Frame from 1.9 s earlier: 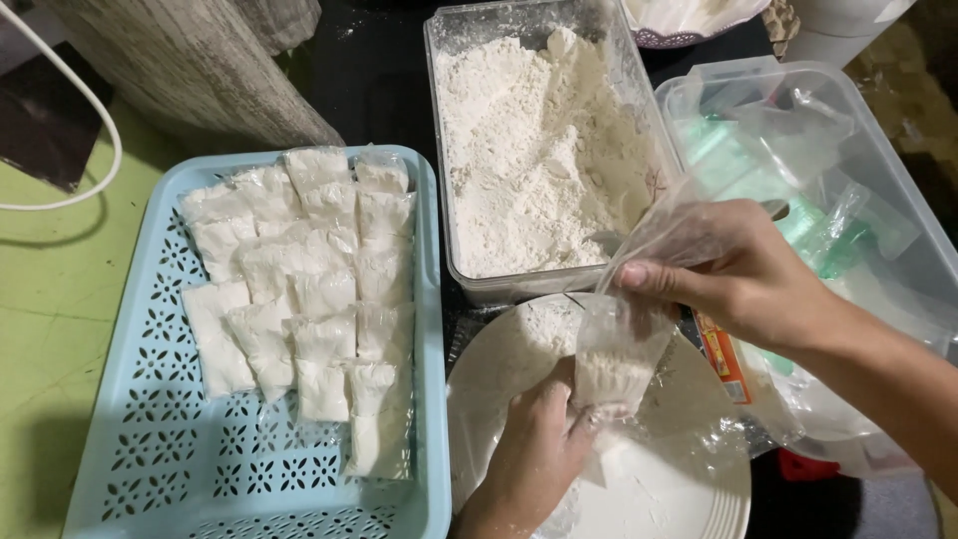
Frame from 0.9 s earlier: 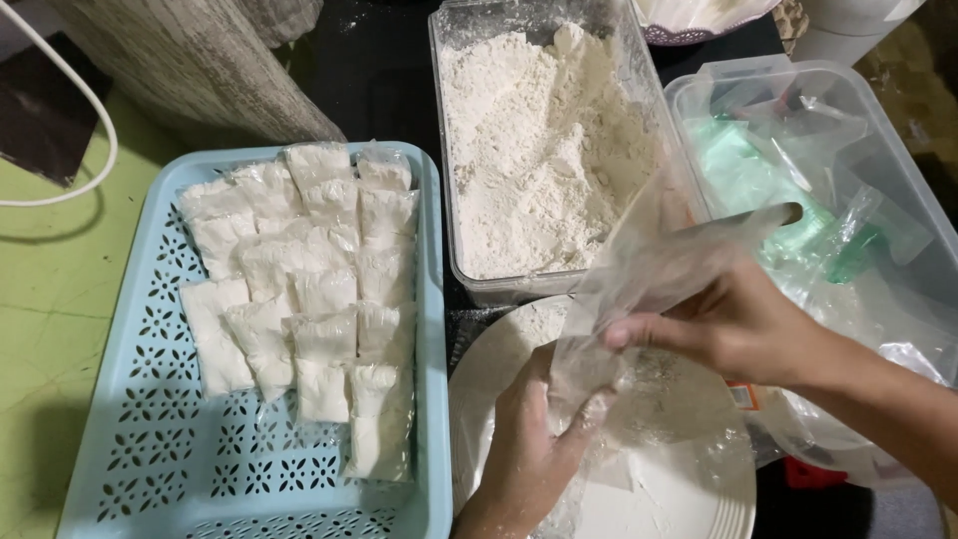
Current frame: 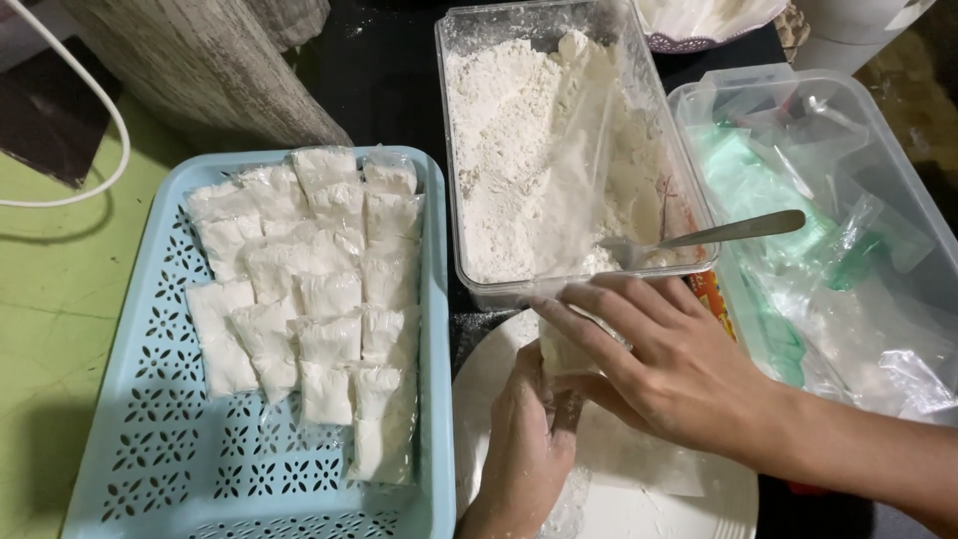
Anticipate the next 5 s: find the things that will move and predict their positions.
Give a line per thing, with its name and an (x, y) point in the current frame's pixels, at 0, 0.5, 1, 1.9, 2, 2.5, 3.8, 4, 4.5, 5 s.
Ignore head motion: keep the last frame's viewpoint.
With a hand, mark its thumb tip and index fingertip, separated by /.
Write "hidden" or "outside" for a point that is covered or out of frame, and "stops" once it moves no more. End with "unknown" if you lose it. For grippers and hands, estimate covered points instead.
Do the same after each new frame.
clear plastic bag of flour: (569, 341) (588, 346) (588, 354) (570, 383) (575, 385) (591, 389) (451, 350) (370, 451) (357, 467) (363, 461)
left hand: (581, 386)/(562, 340) (615, 396)/(585, 346) (577, 388)/(568, 333) (610, 406)/(583, 346) (611, 407)/(578, 360) (601, 410)/(553, 359) (411, 472)/(378, 423) (280, 475)/(246, 443) (322, 461)/(297, 430) (416, 449)/(393, 399)
right hand: (553, 382)/(541, 301) (616, 333)/(649, 193) (618, 335)/(604, 323) (555, 401)/(536, 305) (553, 417)/(536, 313) (583, 426)/(548, 357) (469, 366)/(448, 311) (373, 458)/(368, 424) (406, 486)/(396, 441) (478, 390)/(497, 386)

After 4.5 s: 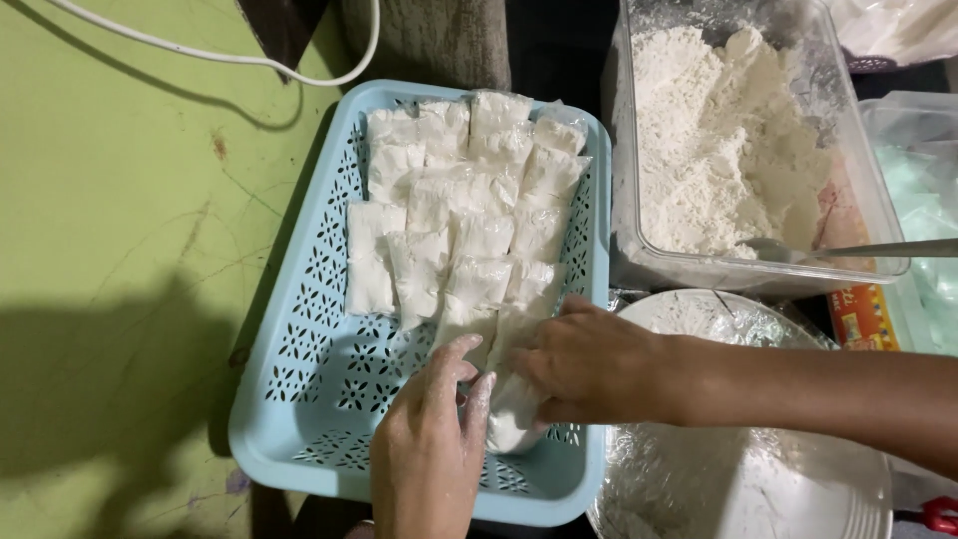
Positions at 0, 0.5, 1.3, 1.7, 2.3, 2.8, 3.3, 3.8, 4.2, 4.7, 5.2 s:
clear plastic bag: hidden hidden (722, 410) (724, 369) (724, 355) (716, 354) (709, 361) (711, 343) (714, 362) (725, 343) (737, 351)
left hand: (486, 381)/(474, 346) (586, 386)/(588, 332) (701, 394)/(689, 318) (698, 376)/(700, 378) (672, 393)/(692, 359) (686, 374)/(698, 341) (715, 367)/(714, 330) (710, 365)/(692, 304) (736, 374)/(715, 329) (748, 369)/(736, 301) (755, 352)/(759, 306)
right hand: (538, 427)/(527, 385) (646, 346)/(662, 346) (750, 330)/(702, 314) (762, 345)/(759, 343) (776, 324)/(773, 315) (750, 315)/(783, 331) (771, 328)/(743, 328) (756, 321)/(772, 288) (752, 330)/(735, 306) (745, 324)/(753, 295) (770, 313)/(775, 317)

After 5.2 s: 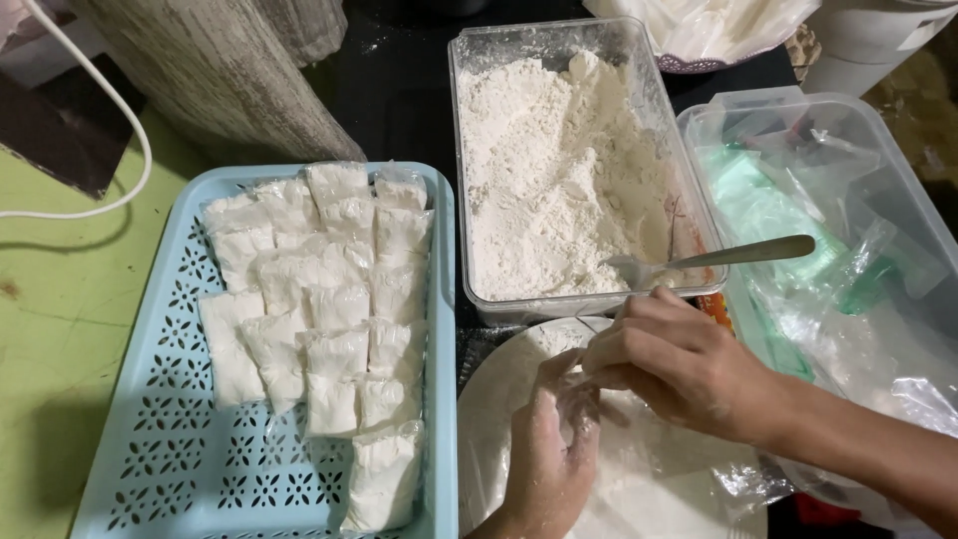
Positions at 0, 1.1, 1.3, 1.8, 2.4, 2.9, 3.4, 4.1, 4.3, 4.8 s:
clear plastic bag: (581, 401) (589, 413) (593, 409) (589, 409) (595, 413) (598, 427) (600, 426) (596, 401) (594, 397) (587, 398)
metal spoon: (704, 259) (704, 259) (704, 259) (704, 259) (667, 268) (650, 168) (596, 181) (631, 216) (628, 239) (631, 257)
left hand: (596, 399)/(590, 354) (620, 422)/(589, 360) (625, 422)/(597, 369) (630, 440)/(592, 360) (610, 428)/(599, 374) (605, 427)/(597, 378) (606, 443)/(602, 381) (593, 421)/(586, 362) (586, 412)/(586, 358) (586, 412)/(580, 359)
right hand: (593, 364)/(596, 368) (619, 421)/(565, 409) (620, 449)/(568, 408) (618, 442)/(604, 434) (697, 257)/(686, 240) (679, 176)/(683, 176) (628, 182)/(606, 191) (678, 210)/(642, 209) (653, 237)/(637, 236) (672, 247)/(654, 245)

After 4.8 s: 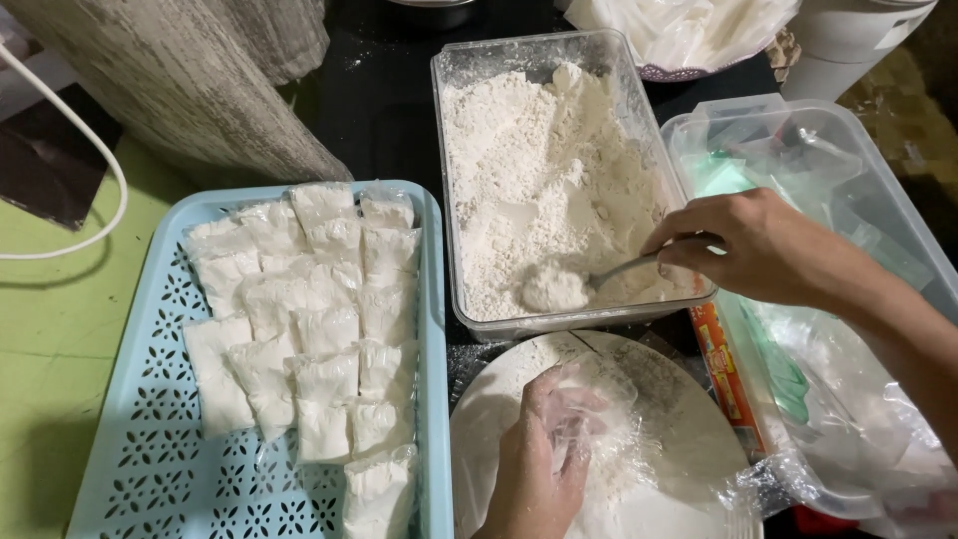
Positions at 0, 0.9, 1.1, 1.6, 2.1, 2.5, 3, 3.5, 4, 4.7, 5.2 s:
metal spoon: (626, 266) (685, 295) (693, 313) (644, 363) (610, 236) (609, 249) (617, 271) (616, 270) (621, 272) (688, 303) (642, 368)
left hand: (586, 427)/(578, 373) (586, 440)/(558, 370) (588, 435)/(545, 374) (588, 454)/(573, 370) (589, 455)/(571, 376) (589, 456)/(567, 376) (595, 452)/(574, 376) (596, 450)/(574, 373) (595, 450)/(573, 374) (589, 451)/(555, 371) (582, 462)/(571, 375)
right hand: (667, 256)/(649, 254) (734, 281)/(713, 268) (734, 302)/(717, 286) (685, 355)/(658, 346) (663, 237)/(618, 224) (632, 246)/(616, 238) (651, 267)/(642, 259) (653, 265)/(644, 256) (658, 270)/(650, 261) (717, 302)/(713, 287) (685, 361)/(669, 350)

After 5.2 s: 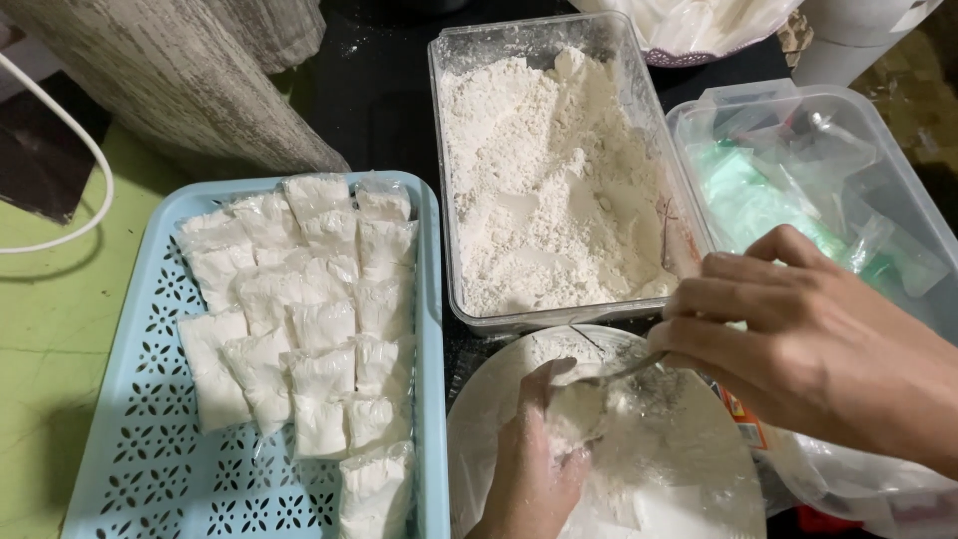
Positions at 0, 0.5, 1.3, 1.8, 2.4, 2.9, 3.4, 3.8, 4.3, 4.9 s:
clear plastic bag: (576, 416) (577, 412) (586, 417) (586, 413) (577, 420) (586, 417) (572, 409) (577, 415) (599, 436) (602, 432)
metal spoon: (641, 364) (646, 215) (628, 265) (640, 249) (692, 316) (666, 357) (659, 302) (657, 244) (670, 265) (670, 265)
left hand: (580, 457)/(569, 370) (581, 460)/(567, 370) (584, 465)/(573, 367) (587, 464)/(572, 366) (584, 463)/(552, 353) (580, 466)/(570, 358) (588, 444)/(551, 358) (590, 453)/(569, 360) (558, 366)/(619, 408) (589, 406)/(627, 433)
right hand: (686, 357)/(669, 346) (703, 217)/(681, 198) (669, 255)/(648, 251) (681, 255)/(666, 237) (735, 308)/(710, 299) (698, 348)/(665, 344) (768, 264)/(727, 289) (702, 245)/(666, 231) (625, 440)/(624, 442) (641, 345)/(625, 359)

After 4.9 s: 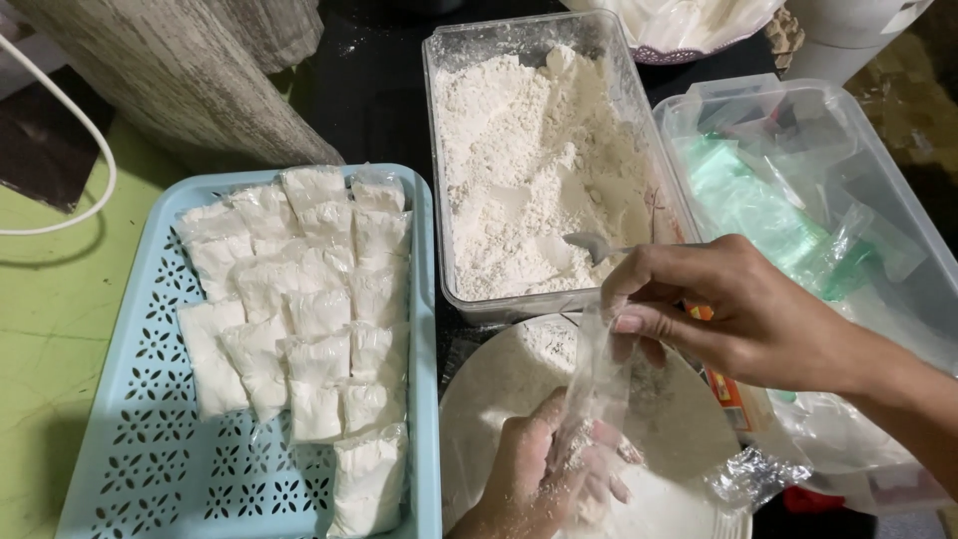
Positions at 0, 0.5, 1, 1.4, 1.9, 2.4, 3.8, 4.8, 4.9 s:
clear plastic bag: (590, 412) (575, 406) (570, 405) (576, 393) (579, 399) (581, 395) (571, 391) (570, 402) (562, 390)
metal spoon: (621, 252) (621, 252) (621, 252) (621, 252) (636, 234) (597, 242) (631, 235) (607, 338) (621, 274)
left hand: (580, 391)/(616, 418) (608, 425)/(577, 358) (576, 440)/(574, 362) (577, 433)/(573, 373) (571, 436)/(570, 382) (570, 436)/(566, 379) (570, 426)/(560, 366) (573, 398)/(578, 369) (581, 427)/(567, 340)
right hand: (623, 322)/(609, 336) (598, 378)/(573, 386) (606, 397)/(576, 387) (624, 331)/(612, 349) (686, 224)/(674, 236) (633, 246)/(611, 232) (673, 240)/(656, 222) (672, 317)/(648, 319) (687, 247)/(687, 243)

